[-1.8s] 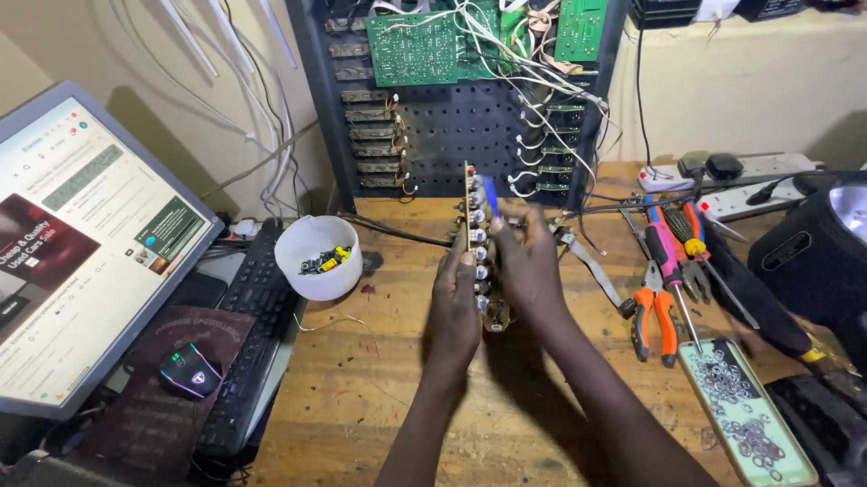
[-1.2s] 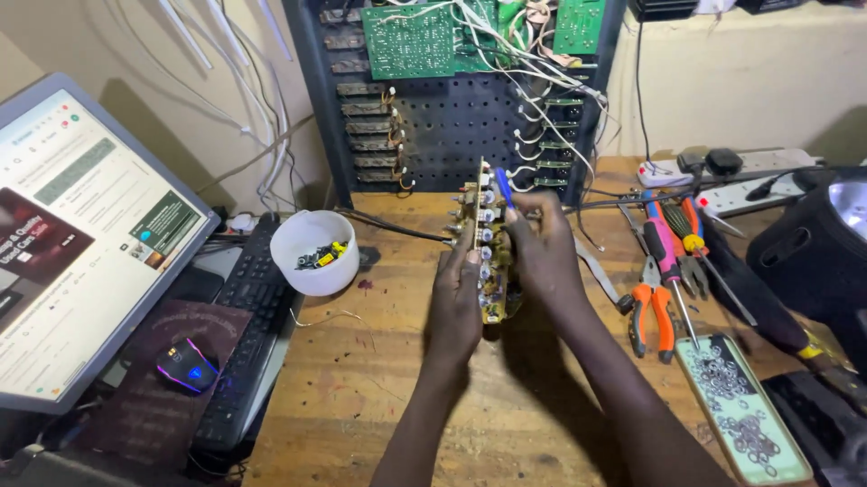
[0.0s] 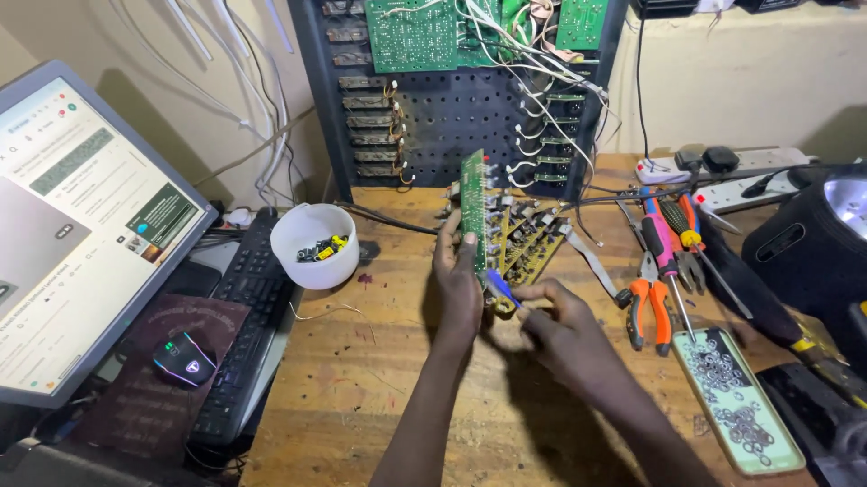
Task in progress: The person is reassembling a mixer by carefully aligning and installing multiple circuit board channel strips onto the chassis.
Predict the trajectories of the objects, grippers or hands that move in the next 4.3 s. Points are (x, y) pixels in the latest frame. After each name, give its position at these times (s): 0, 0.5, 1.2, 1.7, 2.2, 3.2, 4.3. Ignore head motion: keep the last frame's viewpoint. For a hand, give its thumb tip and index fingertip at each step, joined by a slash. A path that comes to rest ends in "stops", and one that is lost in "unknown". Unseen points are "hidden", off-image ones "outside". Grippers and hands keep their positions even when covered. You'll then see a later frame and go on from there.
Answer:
blue toothbrush: (507, 292) (532, 186) (549, 176) (546, 192) (542, 195) (545, 197) (535, 218)
channel strip circuit board with knobs: (475, 219) (493, 227) (500, 223) (497, 226) (497, 228) (499, 230) (491, 231)
left hand: (469, 237)/(456, 214) (498, 250)/(472, 218) (508, 260)/(484, 221) (497, 250)/(478, 216) (492, 251)/(480, 219) (499, 248)/(482, 210) (497, 244)/(481, 208)
right hand: (526, 313)/(509, 302) (519, 168)/(506, 171) (521, 172)/(515, 166) (527, 185)/(514, 178) (516, 191)/(508, 179) (518, 193)/(510, 184) (508, 223)/(508, 227)

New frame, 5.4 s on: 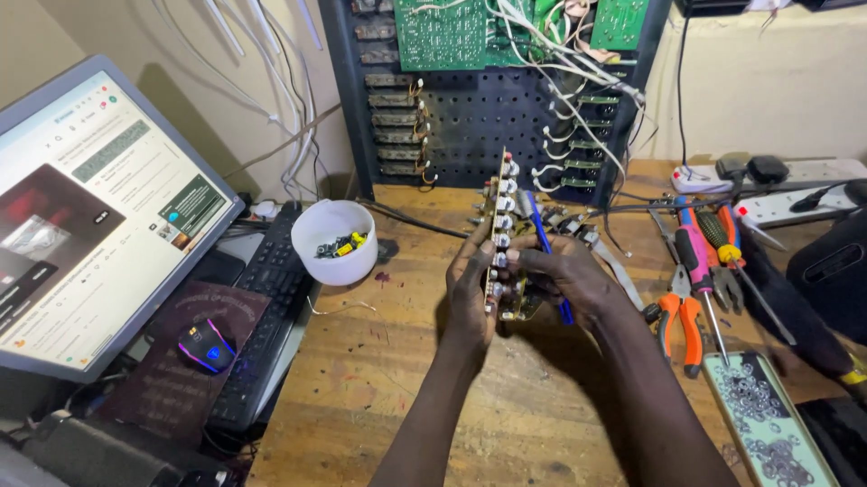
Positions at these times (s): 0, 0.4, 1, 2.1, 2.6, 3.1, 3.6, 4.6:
blue toothbrush: (546, 249) (540, 253) (534, 280) (493, 215) (483, 246) (476, 275) (491, 246) (502, 283)
channel strip circuit board with knobs: (500, 233) (492, 230) (495, 232) (470, 235) (470, 238) (466, 234) (478, 233) (481, 238)
left hand: (491, 245)/(490, 217) (484, 247)/(480, 220) (484, 246)/(482, 220) (455, 245)/(469, 245) (456, 256)/(474, 253) (451, 256)/(461, 264) (460, 253)/(478, 253) (463, 242)/(493, 237)
right hand: (510, 257)/(505, 247) (506, 262)/(504, 256) (501, 291)/(498, 289) (507, 231)/(503, 224) (500, 259)/(490, 252) (481, 286)/(479, 288) (498, 252)/(493, 245) (501, 301)/(481, 310)

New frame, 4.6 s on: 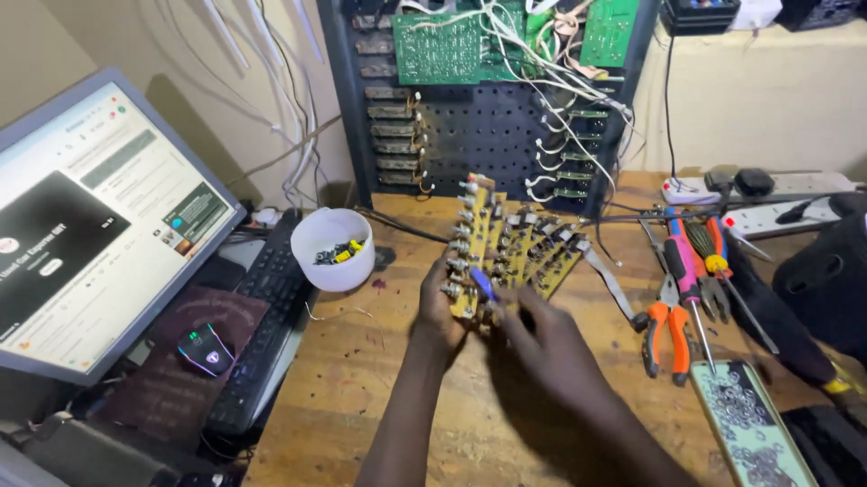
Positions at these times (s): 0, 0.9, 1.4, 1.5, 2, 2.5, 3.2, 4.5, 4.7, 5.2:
blue toothbrush: (488, 289) (557, 243) (513, 222) (523, 226) (611, 200) (573, 228) (608, 260) (623, 265) (618, 264) (607, 254)
channel strip circuit board with knobs: (470, 246) (486, 245) (492, 248) (487, 250) (561, 283) (555, 312) (581, 323) (589, 316) stops
channel strip circuit board with knobs: (496, 246) (538, 265) (520, 254) (521, 258) (514, 273) stops
left hand: (453, 250)/(483, 246) (455, 257)/(488, 253) (450, 258)/(475, 247) (447, 260)/(468, 250) (531, 304)/(536, 256) (554, 307)/(556, 263) (545, 331)/(567, 304) (536, 339)/(563, 309) stops
right hand: (486, 306)/(468, 315) (560, 256)/(552, 238) (520, 239)/(515, 231) (528, 238)/(525, 233) (614, 214)/(618, 206) (595, 239)/(586, 225) (632, 255)/(627, 257) (641, 262)/(633, 260) (637, 262)/(629, 257) (627, 253)/(620, 245)

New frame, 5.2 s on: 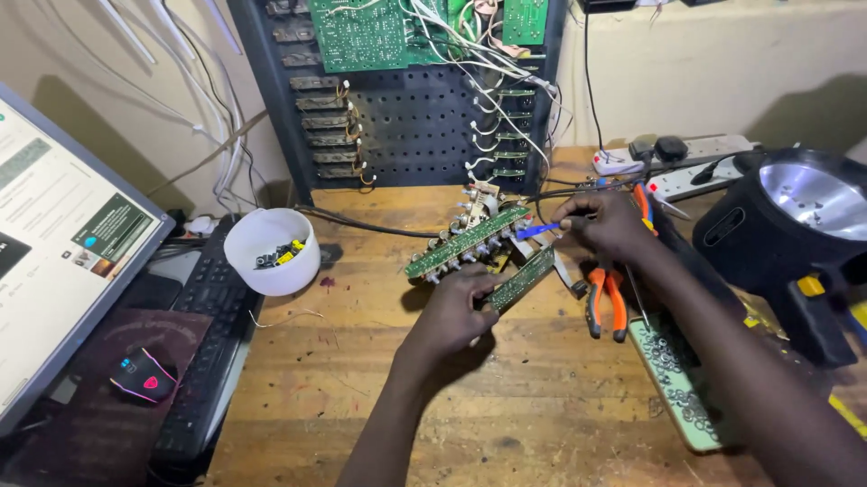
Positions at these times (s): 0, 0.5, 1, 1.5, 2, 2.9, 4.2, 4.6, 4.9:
blue toothbrush: (546, 227) (537, 237) (525, 220) (521, 233) (520, 222) (490, 245) (510, 237) (503, 243) (524, 238)
channel strip circuit board with knobs: (519, 283) (488, 292) stops
left hand: (489, 314)/(508, 282) (478, 292)/(467, 250) (459, 247)/(453, 237) (467, 255)/(456, 246) (477, 260)/(469, 253) (478, 261)/(465, 255) (479, 264)/(465, 254) (480, 281)/(473, 242) (470, 280)/(469, 237)
right hand: (564, 225)/(556, 218) (551, 242)/(545, 236) (546, 224)/(537, 217) (526, 256)/(519, 245) (528, 240)/(519, 230) (488, 286)/(484, 277) (515, 265)/(508, 250) (511, 243)/(511, 242) (525, 238)/(525, 236)

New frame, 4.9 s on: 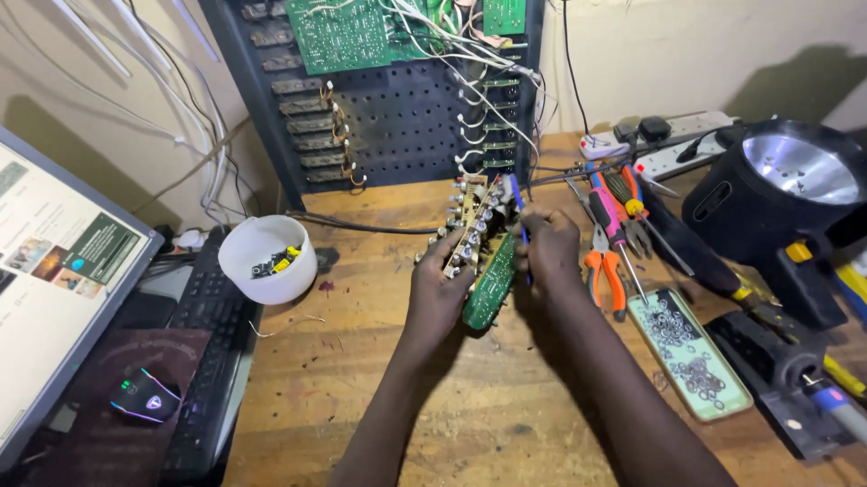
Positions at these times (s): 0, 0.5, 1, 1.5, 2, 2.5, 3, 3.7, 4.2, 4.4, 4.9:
blue toothbrush: (522, 223) (529, 237) (523, 239) (499, 276) (466, 323) (487, 226) (471, 246) (517, 199) (533, 180) (484, 225) (492, 230)
channel strip circuit board with knobs: (474, 230) (469, 231) (467, 226) (464, 225) (456, 228) (451, 252) (449, 245) (458, 237) (463, 236) (461, 243) (463, 243)
left hand: (473, 269)/(467, 227) (482, 267)/(474, 228) (457, 247)/(441, 223) (447, 242)/(444, 221) (436, 240)/(443, 220) (468, 291)/(455, 244) (452, 282)/(452, 236) (451, 278)/(456, 239) (454, 273)/(460, 237) stops
right hand: (523, 224)/(523, 221) (530, 233)/(530, 229) (528, 230)/(523, 224) (503, 273)/(497, 264) (470, 312)/(468, 309) (509, 239)/(505, 230) (490, 235)/(483, 236) (530, 184)/(522, 184) (545, 163)/(541, 163) (490, 208)/(488, 211) (499, 214)/(496, 216)

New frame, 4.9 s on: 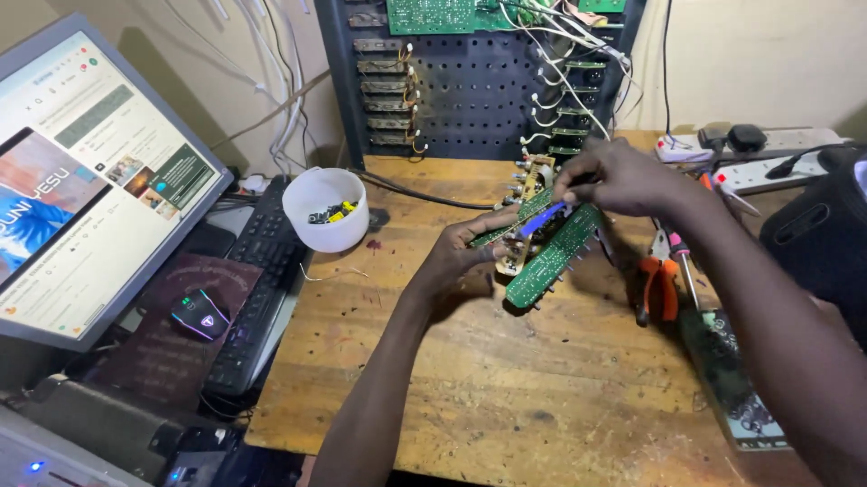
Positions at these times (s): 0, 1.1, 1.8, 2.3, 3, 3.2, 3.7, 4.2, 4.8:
blue toothbrush: (551, 214) (614, 165) (522, 257) (502, 270) (621, 247) (625, 223) (622, 233) (640, 221) (572, 207)
channel strip circuit board with knobs: (522, 221) (538, 201) (519, 206) (519, 200) (565, 231) (591, 243) (593, 250) (612, 235) (582, 219)
channel strip circuit board with knobs: (516, 249) (516, 249) (516, 249) (516, 249) (516, 249) (516, 249) (558, 210) (550, 198) (535, 188)
left hand: (511, 250)/(522, 217) (500, 232)/(511, 203) (459, 205)/(484, 217) (461, 202)/(482, 216) (532, 248)/(538, 235) (590, 313)/(595, 260) (548, 231)/(543, 197) (548, 220)/(536, 190) (544, 205)/(529, 179)
right hand: (562, 198)/(558, 201) (627, 178)/(626, 174) (526, 248)/(530, 242) (509, 260)/(507, 252) (620, 222)/(610, 227) (599, 227)/(607, 227) (587, 246)/(590, 243) (606, 238)/(649, 219) (577, 217)/(579, 218)

